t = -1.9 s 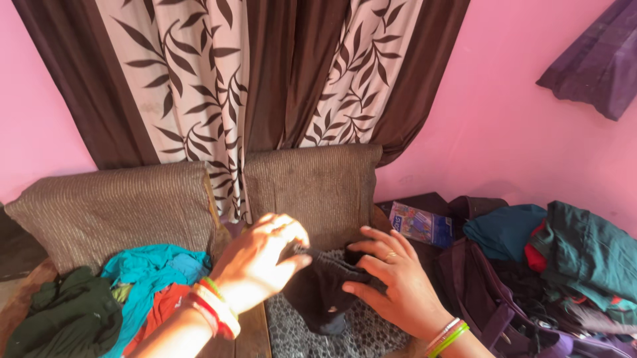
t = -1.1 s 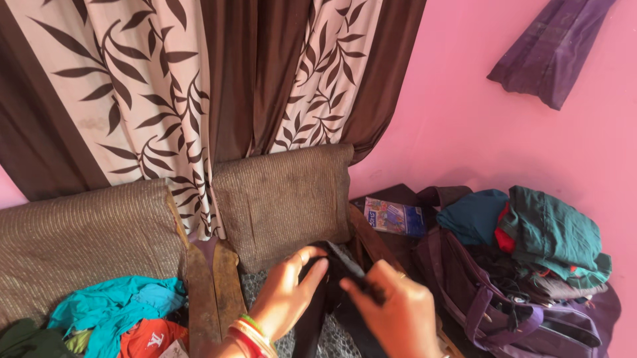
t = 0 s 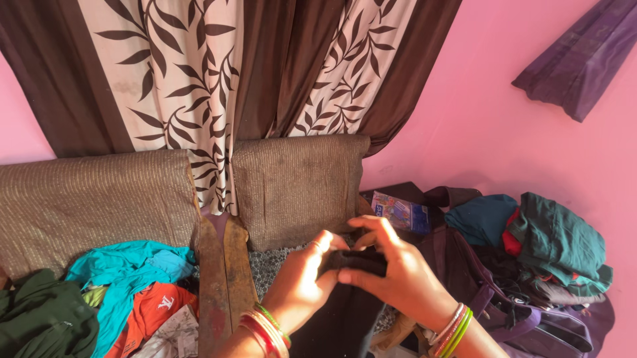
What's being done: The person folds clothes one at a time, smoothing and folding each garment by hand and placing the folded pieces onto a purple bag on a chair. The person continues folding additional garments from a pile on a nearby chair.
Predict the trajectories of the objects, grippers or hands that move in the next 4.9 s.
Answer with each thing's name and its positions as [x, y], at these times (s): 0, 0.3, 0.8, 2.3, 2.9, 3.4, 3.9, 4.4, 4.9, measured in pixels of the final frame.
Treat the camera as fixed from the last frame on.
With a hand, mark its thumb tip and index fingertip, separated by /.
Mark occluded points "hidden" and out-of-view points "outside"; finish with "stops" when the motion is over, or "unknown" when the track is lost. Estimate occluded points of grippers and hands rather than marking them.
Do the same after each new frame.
black garment: [346, 303] [361, 294] [396, 257] [415, 258] [399, 280] [487, 289] [567, 229] [529, 244] hidden
left hand: [349, 271]/[342, 243] [351, 298]/[349, 260] [377, 301]/[378, 262] [359, 307]/[385, 271] [380, 295]/[371, 245] [440, 293]/[450, 255] [534, 239]/[542, 221] [516, 271]/[519, 252] [385, 283]/[380, 264]
right hand: [348, 274]/[357, 236] [369, 279]/[373, 256] [408, 236]/[416, 220] [421, 232]/[443, 222] [380, 340]/[391, 311] [488, 312]/[488, 287] [566, 240]/[585, 215] [506, 269]/[522, 245] [384, 275]/[390, 253]

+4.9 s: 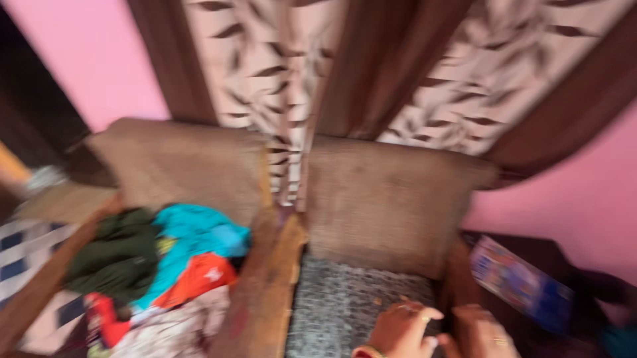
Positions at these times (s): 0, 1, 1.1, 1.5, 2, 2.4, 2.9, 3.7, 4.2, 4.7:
dark olive green garment: [114, 257] [114, 257] [116, 250] [201, 269] [359, 348] outside outside outside outside outside
left hand: [436, 343]/[437, 314] [118, 311]/[116, 276] [127, 309]/[120, 270] [219, 280]/[223, 267] [366, 350]/[364, 315] outside outside outside outside outside
right hand: [440, 328]/[460, 304] [129, 291]/[147, 279] [132, 289]/[147, 285] [279, 255]/[276, 246] [381, 353]/[377, 339] outside outside outside outside outside

